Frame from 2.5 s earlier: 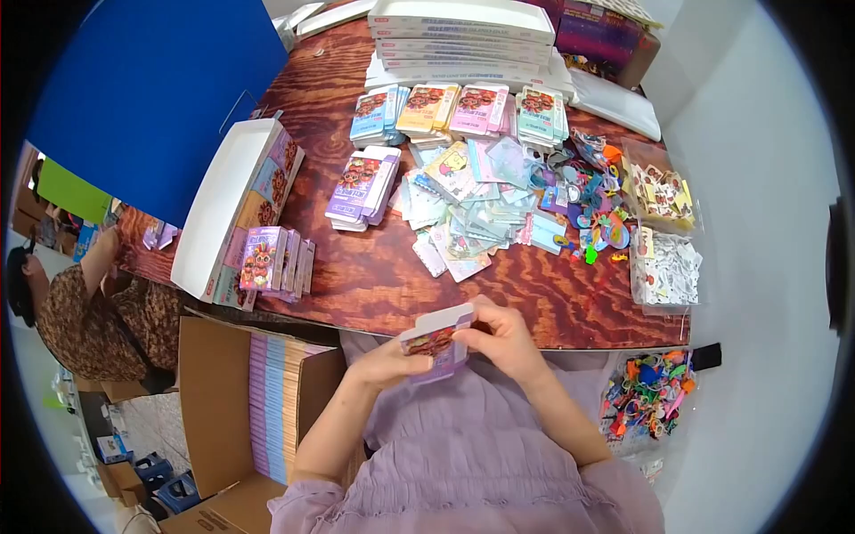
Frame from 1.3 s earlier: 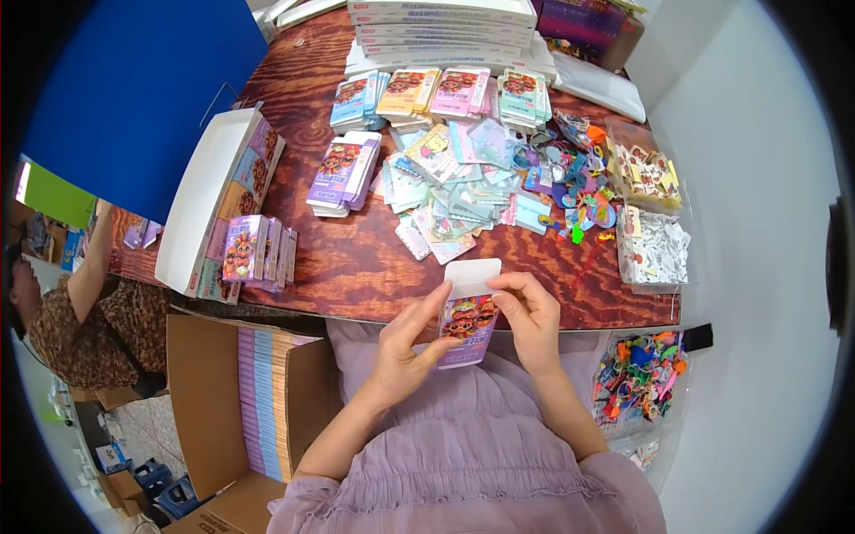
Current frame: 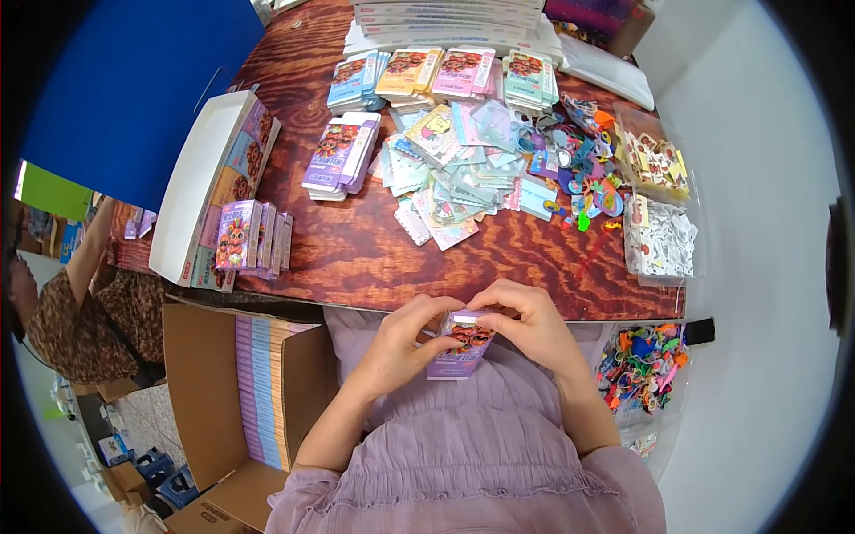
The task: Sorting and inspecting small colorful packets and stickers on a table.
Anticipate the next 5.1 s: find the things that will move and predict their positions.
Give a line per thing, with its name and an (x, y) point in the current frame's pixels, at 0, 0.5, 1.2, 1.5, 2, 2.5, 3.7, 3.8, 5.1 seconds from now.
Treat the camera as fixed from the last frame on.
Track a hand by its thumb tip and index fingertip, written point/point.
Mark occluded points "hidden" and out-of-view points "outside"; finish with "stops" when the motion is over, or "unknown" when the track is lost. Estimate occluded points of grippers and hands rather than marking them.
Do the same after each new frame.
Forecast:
purple printed packet box: (460, 347) (466, 346) (458, 344) (452, 344) (397, 263) (406, 265) (417, 267) (415, 270) (432, 272)
shiny cartoon cat card: hidden hidden hidden hidden hidden hidden (471, 222) (468, 227) (436, 269)
lavender card in clear sleeve: (494, 125) (494, 125) (494, 125) (494, 125) (494, 125) (485, 121) (510, 174) stops
left hand: (456, 344)/(459, 303) (458, 347)/(462, 289) (454, 344)/(453, 284) (449, 335)/(452, 288) (425, 292)/(393, 236) (427, 307)/(393, 250) (420, 295)/(393, 248) (420, 296)/(392, 247) (433, 303)/(416, 247)
right hand: (481, 318)/(475, 307) (487, 310)/(482, 304) (489, 316)/(484, 311) (481, 323)/(475, 311) (458, 204)/(459, 201) (479, 150)/(467, 124) (511, 206)/(510, 215) (507, 214)/(508, 224) (483, 270)/(485, 272)

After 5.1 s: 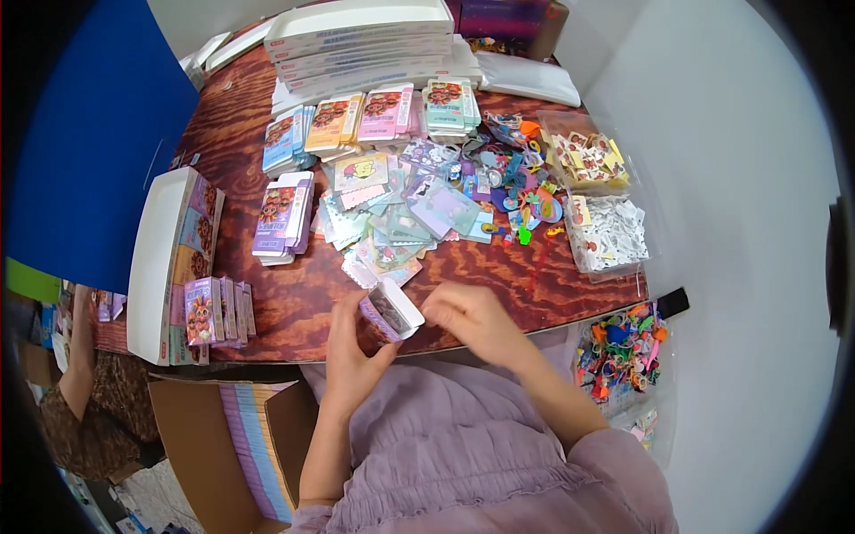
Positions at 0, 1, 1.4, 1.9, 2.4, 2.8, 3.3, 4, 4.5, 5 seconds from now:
purple printed packet box: (387, 314) (381, 312) (399, 316) (413, 318) (407, 323) (414, 312) (445, 321) (454, 313) stops
small plastic trinket: hidden hidden (492, 223) (426, 305) (406, 301) hidden hidden hidden hidden hidden
small white cartoon stickers: hidden hidden hidden hidden hidden hidden hidden (636, 229) (614, 247) (612, 247)
left hand: (394, 343)/(368, 294) (398, 343)/(367, 299) (404, 348)/(375, 301) (419, 343)/(390, 300) (418, 342)/(388, 299) (426, 349)/(391, 298) (442, 350)/(431, 295) (455, 344)/(445, 288) stops
right hand: (433, 304)/(436, 305) (526, 197)/(525, 190) (493, 228)/(495, 215) (433, 310)/(425, 291) (421, 304)/(416, 290) (471, 312)/(467, 306) (590, 241)/(600, 244) (635, 221)/(633, 222) (612, 254)/(616, 250) (610, 247)/(611, 243)

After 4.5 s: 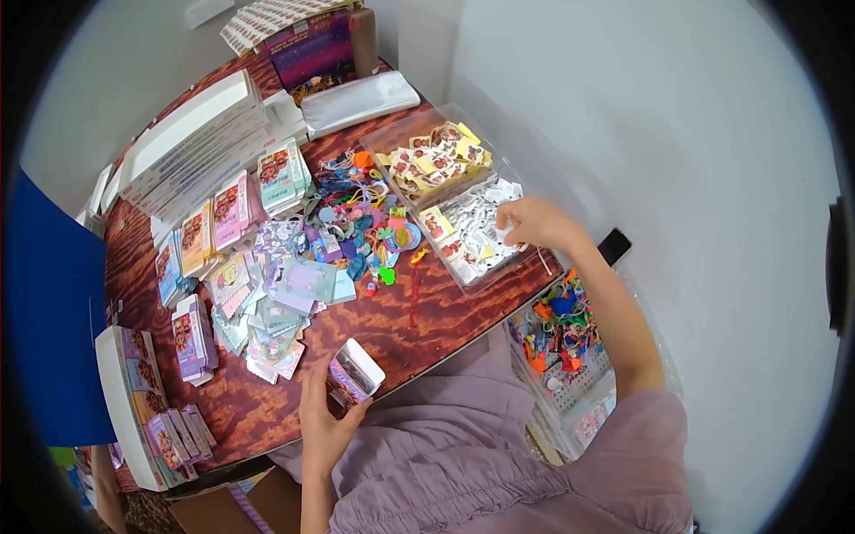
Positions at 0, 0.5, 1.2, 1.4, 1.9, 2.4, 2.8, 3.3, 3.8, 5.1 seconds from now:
purple printed packet box: (351, 374) (354, 375) (358, 371) (359, 368) (333, 388) (322, 393) (325, 382) (352, 409) (364, 414) (161, 425)
small white cartoon stickers: (506, 232) (504, 233) (490, 228) (413, 317) (326, 374) hidden hidden hidden hidden hidden
left hand: (365, 403)/(331, 356) (366, 403)/(332, 355) (369, 401)/(332, 356) (368, 397)/(328, 355) (352, 402)/(304, 374) (355, 402)/(303, 375) (357, 400)/(311, 376) (350, 419)/(326, 385) (360, 424)/(326, 384) (174, 431)/(141, 422)
right hand: (507, 241)/(511, 234) (502, 235)/(502, 229) (477, 233)/(473, 213) (406, 314)/(394, 293) (336, 376)/(319, 360) (312, 372)/(292, 361) (338, 383)/(333, 370) (361, 382)/(350, 372) (363, 386)/(362, 383) (161, 412)/(156, 398)

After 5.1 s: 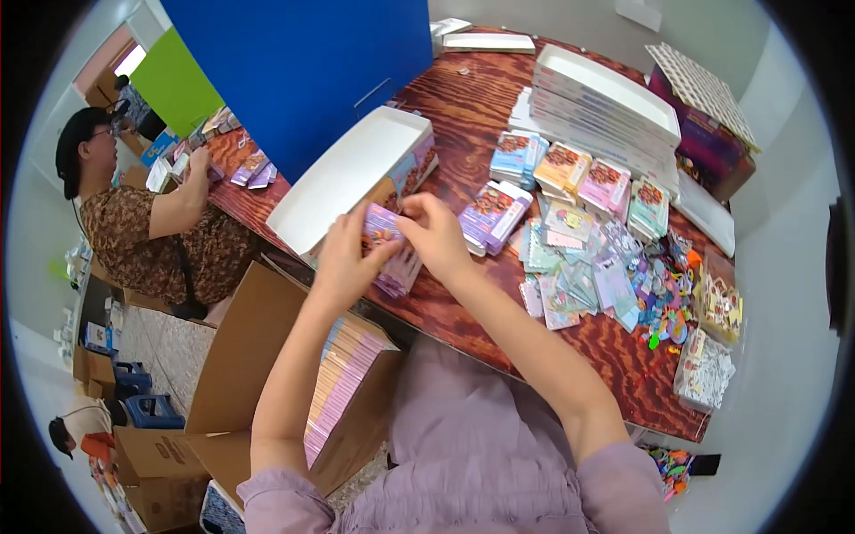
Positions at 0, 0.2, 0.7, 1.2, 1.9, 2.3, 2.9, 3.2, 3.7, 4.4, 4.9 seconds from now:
purple printed packet box: (382, 228) (385, 241) (399, 251) (426, 288) (440, 241) (394, 123) (406, 132) (419, 140) (419, 130) (420, 135) (410, 137)
bunch of assembled purple boxes: (399, 271) (399, 271) (398, 277) (395, 253) (395, 198) (355, 104) (372, 110) (387, 119) stops
left hand: (392, 246)/(362, 203) (395, 252)/(384, 234) (406, 249)/(412, 249) (444, 304)/(378, 249) (463, 249)/(361, 194) (414, 134)/(326, 103) (424, 141)/(348, 107) (432, 152)/(353, 113) (436, 145)/(358, 118) (366, 109)/(341, 108) (365, 110)/(343, 116)
right hand: (400, 222)/(405, 208) (431, 245)/(432, 234) (432, 221)/(413, 233) (434, 211)/(410, 218) (433, 152)/(398, 160) (371, 70)/(348, 94) (368, 80)/(359, 101) (370, 95)/(367, 105) (411, 89)/(399, 107) (418, 81)/(402, 101) (414, 97)/(401, 107)

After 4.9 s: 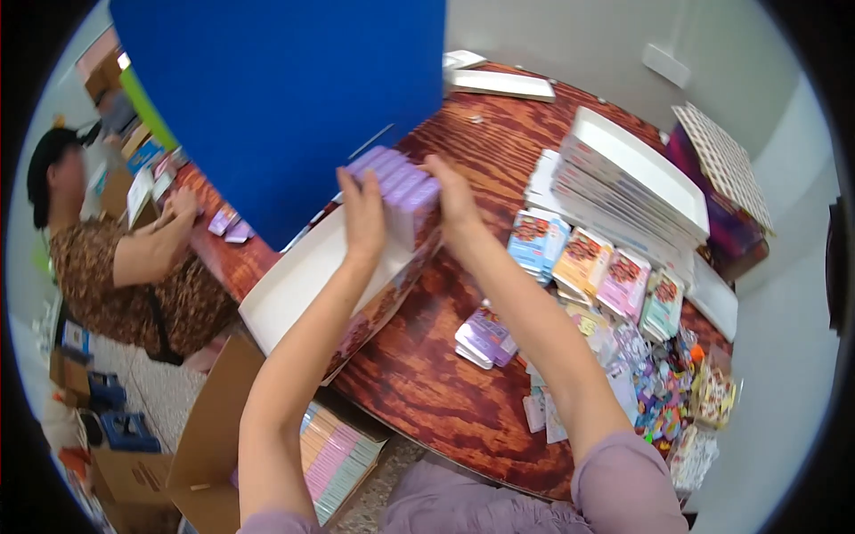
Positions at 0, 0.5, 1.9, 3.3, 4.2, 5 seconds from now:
bunch of flat blue boxes: hidden hidden (533, 229) (505, 215) (491, 403) (470, 416)
blue printed packet box: hidden hidden hidden hidden (488, 404) (536, 481)
left hand: (368, 170)/(340, 167) (443, 228)/(406, 179) (532, 253)/(513, 202) (524, 235)/(515, 195) (486, 451)/(490, 397) (524, 517)/(542, 474)
right hand: (430, 155)/(412, 165) (526, 205)/(509, 212) (563, 470)/(555, 463) (559, 472)/(553, 467) (564, 467)/(558, 459) (544, 488)/(550, 479)

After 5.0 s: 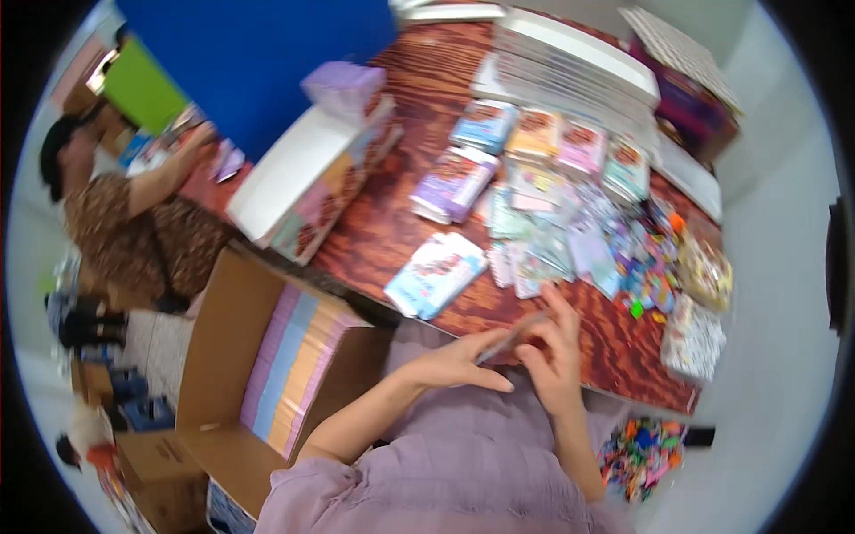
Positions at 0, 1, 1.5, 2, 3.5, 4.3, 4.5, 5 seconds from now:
blue printed packet box: (510, 340) (532, 342) (512, 354) (504, 367) (524, 322) (520, 317) (522, 319) (534, 328)
green picture card: hidden hidden hidden hidden (573, 327) (529, 314) (531, 316) (544, 326)
left hand: (504, 386)/(520, 339) (526, 349)/(530, 293) (507, 363)/(500, 313) (500, 373)/(501, 316) (503, 344)/(514, 292) (508, 346)/(510, 295) (509, 349)/(512, 298) (521, 359)/(524, 304)
right hand: (520, 348)/(524, 335) (573, 308)/(583, 283) (544, 337)/(540, 330) (530, 352)/(525, 340) (585, 321)/(585, 324) (650, 297)/(652, 291) (652, 295)/(656, 288) (622, 282)/(625, 275)

